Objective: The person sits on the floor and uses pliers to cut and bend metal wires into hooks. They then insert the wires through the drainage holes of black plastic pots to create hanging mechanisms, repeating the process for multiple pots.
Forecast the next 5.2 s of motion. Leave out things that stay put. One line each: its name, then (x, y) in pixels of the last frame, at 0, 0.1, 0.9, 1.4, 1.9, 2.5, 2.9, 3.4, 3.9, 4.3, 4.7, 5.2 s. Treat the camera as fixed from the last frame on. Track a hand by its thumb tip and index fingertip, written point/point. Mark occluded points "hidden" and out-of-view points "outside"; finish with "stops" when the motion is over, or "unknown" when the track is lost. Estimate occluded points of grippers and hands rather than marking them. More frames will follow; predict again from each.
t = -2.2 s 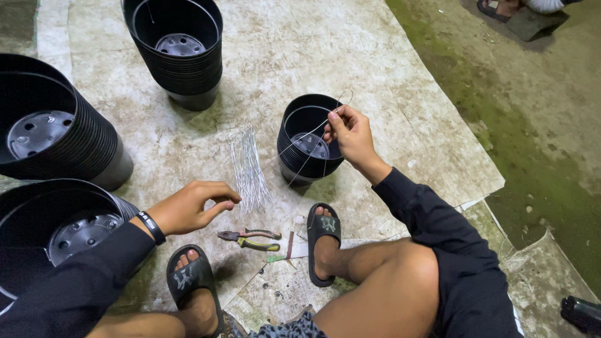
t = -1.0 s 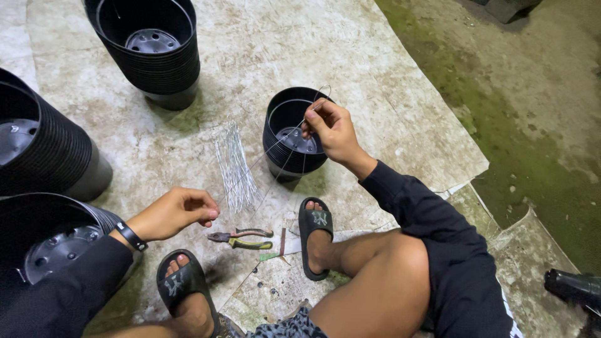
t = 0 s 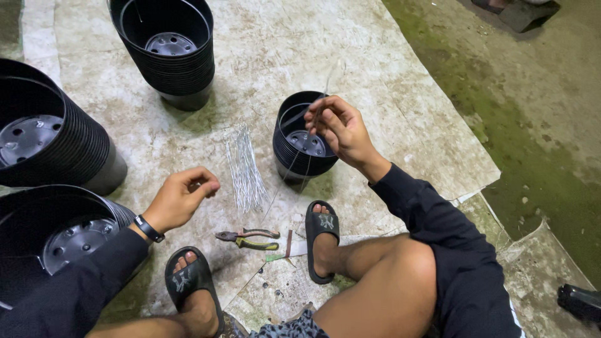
three-legged wire hanger: (312, 136) (307, 126) (258, 77) (277, 47) (312, 5) outside outside outside outside outside (276, 1) (247, 47)
black plastic pot: (307, 130) (307, 130) (307, 130) (307, 130) (309, 130) (303, 129) (303, 111) (240, 166) (246, 204) (251, 196) stops
left hand: (215, 186)/(215, 189) (211, 177)/(212, 180) (192, 164)/(192, 167) (205, 145)/(212, 144) (309, 158)/(311, 158) (302, 159)/(304, 157) (285, 152)/(290, 151) (212, 231)/(228, 217) (212, 293)/(228, 274) (199, 215)/(192, 190) (189, 128)/(200, 127) (182, 146)/(189, 142)
right hand: (323, 113)/(314, 109) (313, 125)/(301, 122) (299, 168)/(295, 171) (311, 150)/(308, 154) (325, 111)/(320, 115) (313, 112)/(308, 116) (321, 89)/(316, 91) (323, 79)/(318, 81) (345, 105)/(340, 109) (352, 125)/(346, 130) (340, 127)/(334, 131) (336, 152)/(329, 150)

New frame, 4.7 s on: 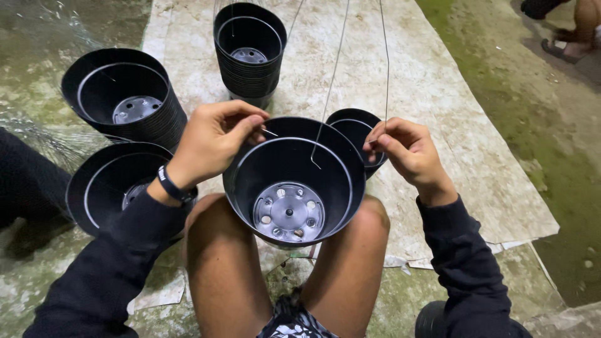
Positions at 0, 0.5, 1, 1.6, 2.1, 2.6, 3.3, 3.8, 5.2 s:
three-legged wire hanger: (344, 28) (314, 63) (304, 50) (303, 52) (319, 45) (326, 48) (323, 40) (334, 43) (273, 74)
black plastic pot: (294, 183) (294, 183) (298, 183) (296, 184) (288, 187) (289, 183) (290, 184) (288, 183) (301, 193)
left hand: (258, 118)/(266, 119) (247, 136)/(253, 134) (254, 127)/(260, 129) (252, 128)/(259, 128) (237, 140)/(245, 138) (238, 147)/(245, 145) (246, 145)/(251, 140) (244, 145)/(249, 142) (270, 153)/(271, 149)
right hand: (383, 138)/(376, 142) (376, 162)/(370, 160) (368, 169)/(363, 170) (365, 169)/(360, 170) (356, 157)/(353, 145) (344, 147)/(341, 138) (331, 151)/(341, 136) (334, 141)/(338, 129) (343, 191)/(341, 178)

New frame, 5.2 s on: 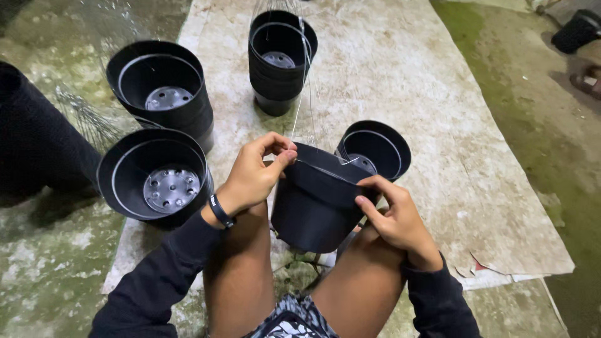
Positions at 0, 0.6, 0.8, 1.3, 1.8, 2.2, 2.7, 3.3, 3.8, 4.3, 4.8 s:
three-legged wire hanger: (305, 80) (306, 80) (307, 78) (309, 78) (306, 79) (309, 79) (313, 93) (300, 96) (295, 105) (284, 105) (253, 107)
left hand: (293, 155)/(293, 151) (295, 159)/(295, 152) (294, 158)/(295, 151) (295, 158)/(296, 151) (293, 158)/(295, 153) (292, 158)/(289, 152) (299, 162)/(296, 152) (302, 206)/(298, 183) (296, 209)/(296, 198) (293, 209)/(287, 199) (289, 212)/(288, 206)
right hand: (358, 200)/(358, 187) (359, 201)/(360, 189) (358, 201)/(360, 190) (357, 202)/(358, 190) (357, 202)/(358, 190) (354, 201)/(353, 190) (351, 203)/(353, 191) (324, 226)/(329, 203) (311, 226)/(313, 214) (308, 224)/(310, 211) (305, 226)/(307, 213)

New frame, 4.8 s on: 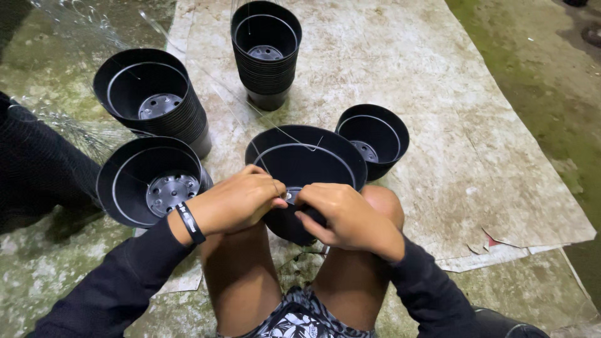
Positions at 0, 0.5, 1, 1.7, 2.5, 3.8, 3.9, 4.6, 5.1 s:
three-legged wire hanger: (235, 105) (233, 100) (312, 82) (317, 87) (301, 99) (297, 83) (297, 81) (297, 97) (275, 61)
black plastic pot: (304, 181) (301, 182) (305, 177) (306, 177) (298, 186) (299, 188) (300, 189) (303, 193) (302, 165)
left hand: (283, 206)/(282, 200) (304, 221)/(293, 215) (301, 220)/(285, 217) (301, 218)/(292, 211) (304, 199)/(296, 194) (310, 195)/(311, 193) (311, 193)/(315, 191) (310, 194)/(322, 181) (305, 155)/(300, 149)
right hand: (297, 219)/(297, 205) (192, 46)/(173, 32) (327, 9)/(317, 16) (335, 9)/(322, 16) (307, 134)/(303, 133) (311, 160)/(313, 169) (311, 161)/(312, 169) (336, 212)/(330, 188) (335, 178)/(334, 168)

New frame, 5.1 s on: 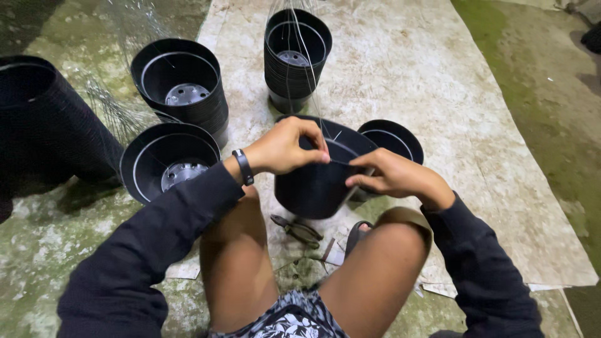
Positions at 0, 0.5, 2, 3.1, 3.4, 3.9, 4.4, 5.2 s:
three-legged wire hanger: (309, 68) (306, 39) (352, 56) (367, 46) (382, 68) (380, 73) (387, 88) hidden
black plastic pot: (319, 169) (343, 96) (322, 115) (328, 159) (315, 168) (319, 175) (323, 196) (325, 195)
left hand: (325, 160)/(320, 154) (307, 108)/(303, 106) (279, 86)/(285, 93) (317, 134)/(310, 124) (327, 170)/(319, 159) (336, 200)/(330, 187) (337, 194)/(333, 187) (324, 201)/(322, 193)
right hand: (350, 186)/(349, 177) (329, 141)/(330, 137) (342, 129)/(348, 116) (416, 100)/(417, 96) (356, 150)/(353, 137) (346, 168)/(341, 161) (349, 168)/(343, 163) (335, 178)/(335, 179)

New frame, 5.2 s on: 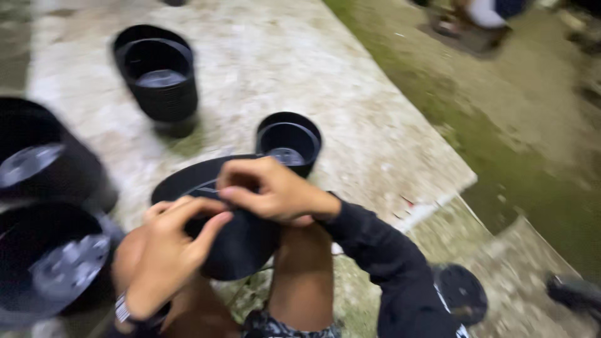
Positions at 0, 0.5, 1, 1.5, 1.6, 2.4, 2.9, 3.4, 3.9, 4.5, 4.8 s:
three-legged wire hanger: hidden hidden hidden (228, 100) (228, 105) (250, 92) (194, 43) (171, 100) (172, 100) (143, 205) (124, 187)
black plastic pot: (224, 216) (226, 211) (218, 206) (220, 220) (220, 219) (228, 184) (222, 103) (226, 109) (226, 112) (217, 211) (215, 213)
right hand: (225, 196)/(227, 195) (194, 208)/(196, 208) (189, 201)/(184, 190) (223, 189)/(223, 190) (225, 188)/(225, 189) (251, 208)/(250, 193) (210, 153)/(217, 149) (217, 161)/(220, 162) (211, 169)/(202, 161) (277, 214)/(256, 203) (260, 232)/(256, 226)

